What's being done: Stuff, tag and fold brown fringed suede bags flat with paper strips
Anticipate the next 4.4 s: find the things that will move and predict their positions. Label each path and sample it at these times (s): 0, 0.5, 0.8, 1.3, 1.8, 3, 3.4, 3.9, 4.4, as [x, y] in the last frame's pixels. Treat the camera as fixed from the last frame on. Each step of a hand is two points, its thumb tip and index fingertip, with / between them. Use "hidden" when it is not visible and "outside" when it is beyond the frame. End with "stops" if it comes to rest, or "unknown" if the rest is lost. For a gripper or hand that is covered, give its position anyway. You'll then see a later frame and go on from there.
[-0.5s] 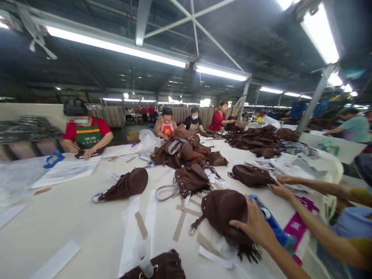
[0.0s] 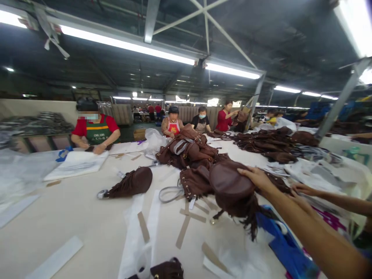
brown fringed suede bag with round base: [234, 189] [233, 200] [232, 214] outside stops

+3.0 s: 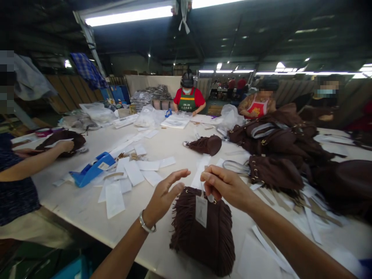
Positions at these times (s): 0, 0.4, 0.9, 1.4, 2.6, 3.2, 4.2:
hang tag bundle with string: [201, 209] [194, 205] [202, 206] [214, 199] [192, 174] [195, 171] [189, 176]
left hand: [184, 187]/[191, 176] [202, 193]/[207, 199] [204, 195]/[207, 199] [212, 192]/[213, 194] [190, 171]/[190, 176] [192, 173]/[192, 172] [187, 175]/[184, 178]
right hand: [204, 175]/[204, 184] [212, 180]/[208, 176] [206, 199]/[204, 198] [222, 190]/[220, 192] [193, 168]/[193, 171] [198, 159]/[197, 162] [190, 171]/[191, 173]

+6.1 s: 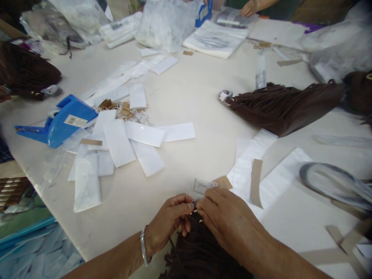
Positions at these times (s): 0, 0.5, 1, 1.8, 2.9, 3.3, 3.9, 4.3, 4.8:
brown fringed suede bag: [201, 254] [194, 257] [198, 255] [200, 254] [198, 251] [204, 248] [206, 245] stops
hang tag bundle with string: [212, 186] [210, 185] [208, 185] [208, 185] [205, 185] [202, 180] [192, 182] [201, 184] [207, 193]
left hand: [195, 208]/[198, 209] [194, 206]/[196, 210] [192, 212]/[188, 213] [189, 208]/[188, 215] [189, 197]/[183, 192] [197, 201]/[194, 197] [195, 199]/[197, 205] [186, 208]/[194, 210] [193, 201]/[195, 184]
right hand: [204, 212]/[203, 217] [200, 213]/[199, 218] [201, 208]/[198, 214] [205, 210]/[190, 205] [201, 209]/[195, 206] [204, 196]/[206, 202] [206, 189]/[203, 194] [206, 183]/[209, 175] [214, 187]/[217, 184]

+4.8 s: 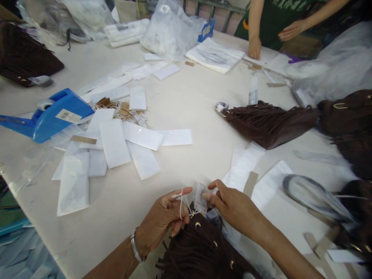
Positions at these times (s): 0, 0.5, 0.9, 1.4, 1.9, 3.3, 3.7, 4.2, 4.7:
brown fringed suede bag: [201, 252] [201, 252] [201, 252] [201, 255] [200, 268] outside hidden hidden outside
hang tag bundle with string: [202, 198] [193, 204] [188, 207] [168, 205] [146, 210] outside outside outside [150, 250]
left hand: [189, 206]/[190, 190] [191, 207]/[185, 186] [192, 204]/[192, 190] [174, 199]/[174, 194] [140, 206]/[141, 201] outside outside outside outside
right hand: [209, 193]/[211, 190] [202, 194]/[199, 180] [194, 197]/[180, 181] [199, 205]/[193, 207] [202, 223]/[192, 202] outside outside unknown

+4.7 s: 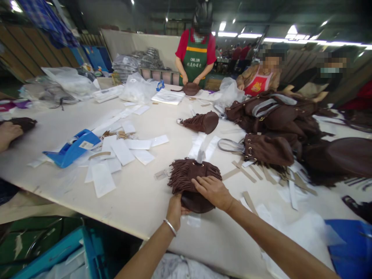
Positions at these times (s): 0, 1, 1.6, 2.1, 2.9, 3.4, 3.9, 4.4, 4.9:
left hand: [182, 188]/[188, 192] [183, 190]/[188, 195] [191, 197]/[193, 194] [193, 202]/[198, 196] [186, 197]/[197, 194] [179, 191]/[176, 185] [176, 195]/[179, 184] [176, 194]/[182, 191] [178, 193]/[184, 186]
right hand: [201, 188]/[192, 181] [231, 191]/[227, 175] [206, 201]/[198, 194] [209, 209]/[199, 198] [210, 217]/[196, 202] [211, 207]/[200, 198] [215, 208]/[200, 195] [216, 206]/[202, 194] [215, 204]/[204, 192]

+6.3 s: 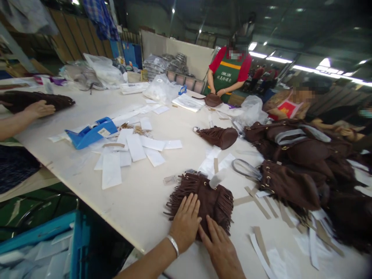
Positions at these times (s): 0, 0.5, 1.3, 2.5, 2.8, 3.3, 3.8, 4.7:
brown fringed suede bag: [201, 203] [199, 204] [204, 202] [215, 209] [213, 209] [218, 213] [206, 204] [233, 217]
left hand: [202, 219]/[205, 202] [202, 221]/[202, 204] [200, 218]/[204, 203] [223, 242]/[232, 242] [222, 244]/[231, 245] [222, 235]/[232, 229] [206, 221]/[212, 209] [226, 230]/[231, 215]
right hand: [214, 241]/[201, 227] [180, 171]/[185, 171] [206, 216]/[209, 202] [230, 185]/[228, 186] [225, 187]/[226, 186] [242, 204]/[237, 198] [215, 210]/[217, 203] [226, 239]/[221, 227]

